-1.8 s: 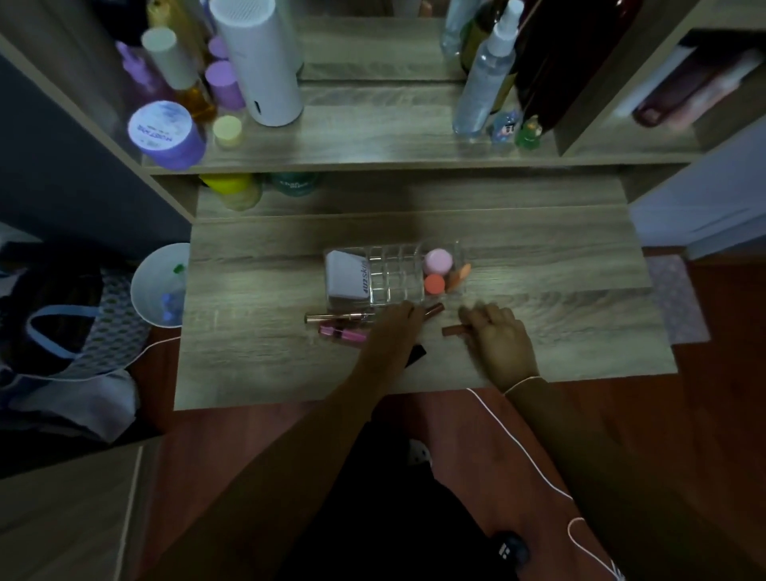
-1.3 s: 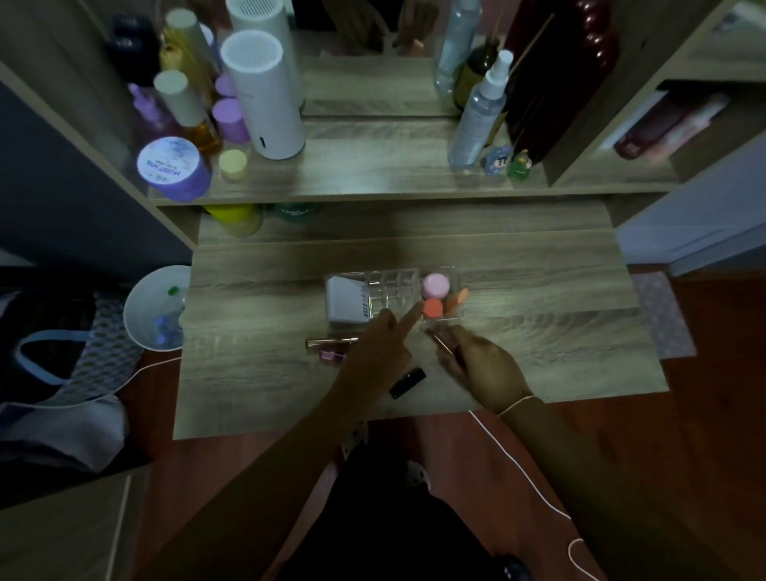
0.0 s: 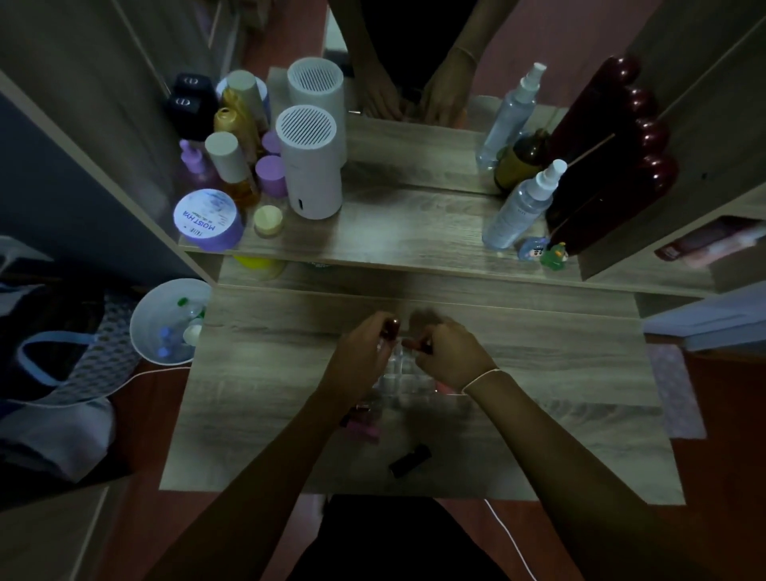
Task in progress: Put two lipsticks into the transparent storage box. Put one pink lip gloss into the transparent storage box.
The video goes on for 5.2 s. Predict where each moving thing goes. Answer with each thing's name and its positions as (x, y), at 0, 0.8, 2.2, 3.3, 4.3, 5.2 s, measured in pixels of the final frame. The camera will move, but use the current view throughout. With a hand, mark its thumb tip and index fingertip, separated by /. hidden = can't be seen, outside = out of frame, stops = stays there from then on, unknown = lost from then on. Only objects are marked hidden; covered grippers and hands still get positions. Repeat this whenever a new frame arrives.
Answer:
pink lip gloss: (363, 428) (363, 428) (363, 428) (315, 413) (375, 371) (396, 363)
gold tube with silver cap: (360, 410) (360, 410) (360, 410) (374, 403) (451, 346) (435, 346)
left hand: (394, 336)/(397, 322) (391, 347)/(393, 330) (334, 408)/(331, 397) (295, 432)/(296, 417) (392, 375)/(389, 367) (399, 366)/(399, 358)
right hand: (416, 351)/(420, 346) (411, 349)/(417, 341) (391, 418)/(385, 412) (376, 413)/(375, 395) (448, 354)/(450, 341) (435, 348)/(435, 340)

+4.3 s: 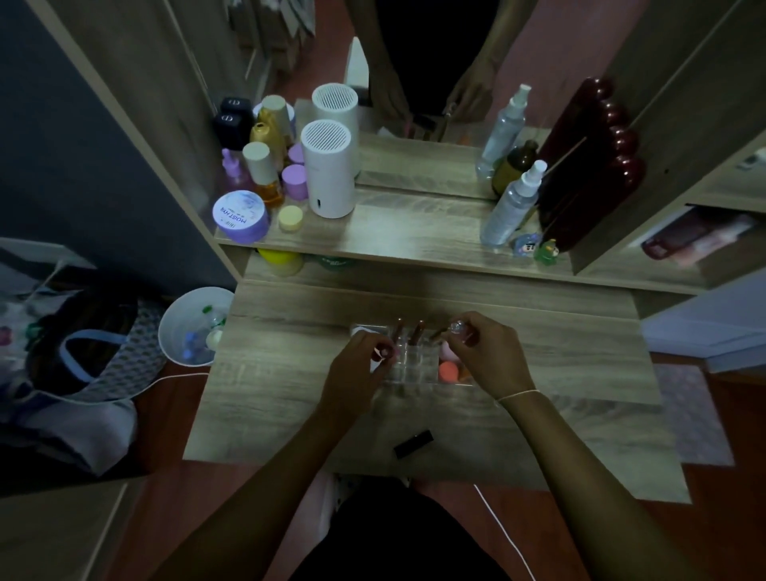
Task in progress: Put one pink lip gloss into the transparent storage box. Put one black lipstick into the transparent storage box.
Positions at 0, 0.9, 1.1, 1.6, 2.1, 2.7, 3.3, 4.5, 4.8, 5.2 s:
pink lip gloss: (381, 353) (401, 351) stops
black lipstick: (413, 444) (413, 444) (413, 444) (413, 444) (413, 443) (419, 375) (431, 353) (431, 348) stops
left hand: (396, 357)/(393, 349) (403, 352)/(403, 345) (403, 354)/(403, 345) (403, 364)/(397, 343) (356, 411)/(352, 383) (352, 417)/(346, 376) (352, 416)/(346, 376) (352, 418)/(346, 377) (351, 418)/(343, 380) (354, 404)/(341, 366)
right hand: (447, 338)/(449, 327) (436, 335)/(436, 329) (436, 335)/(434, 328) (441, 337)/(446, 317) (412, 462)/(405, 430) (406, 385)/(417, 378) (411, 359)/(426, 358) (408, 358)/(425, 363) (413, 370)/(429, 374) (459, 416)/(477, 392)

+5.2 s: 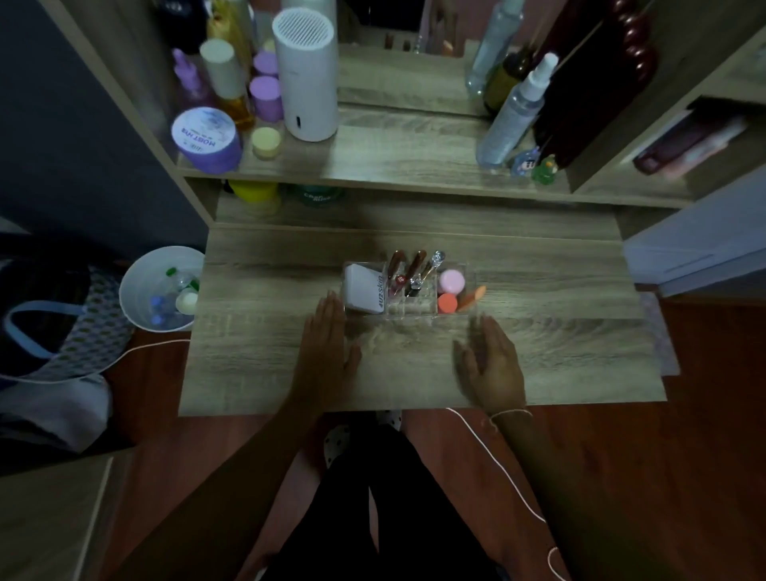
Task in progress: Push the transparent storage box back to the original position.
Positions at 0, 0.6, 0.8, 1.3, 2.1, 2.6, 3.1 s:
transparent storage box: (408, 290) (409, 290) (416, 285) (456, 283) (537, 266) (548, 261) (544, 261)
left hand: (357, 342)/(337, 307) (367, 344)/(341, 309) (375, 343)/(351, 303) (417, 333)/(393, 290) (505, 311)/(490, 267) (514, 291)/(500, 256) (508, 279)/(498, 247)
right hand: (462, 344)/(478, 319) (446, 349)/(479, 306) (454, 344)/(488, 302) (491, 340)/(526, 300) (582, 300)/(600, 284) (594, 290)/(603, 274) (590, 286)/(610, 262)

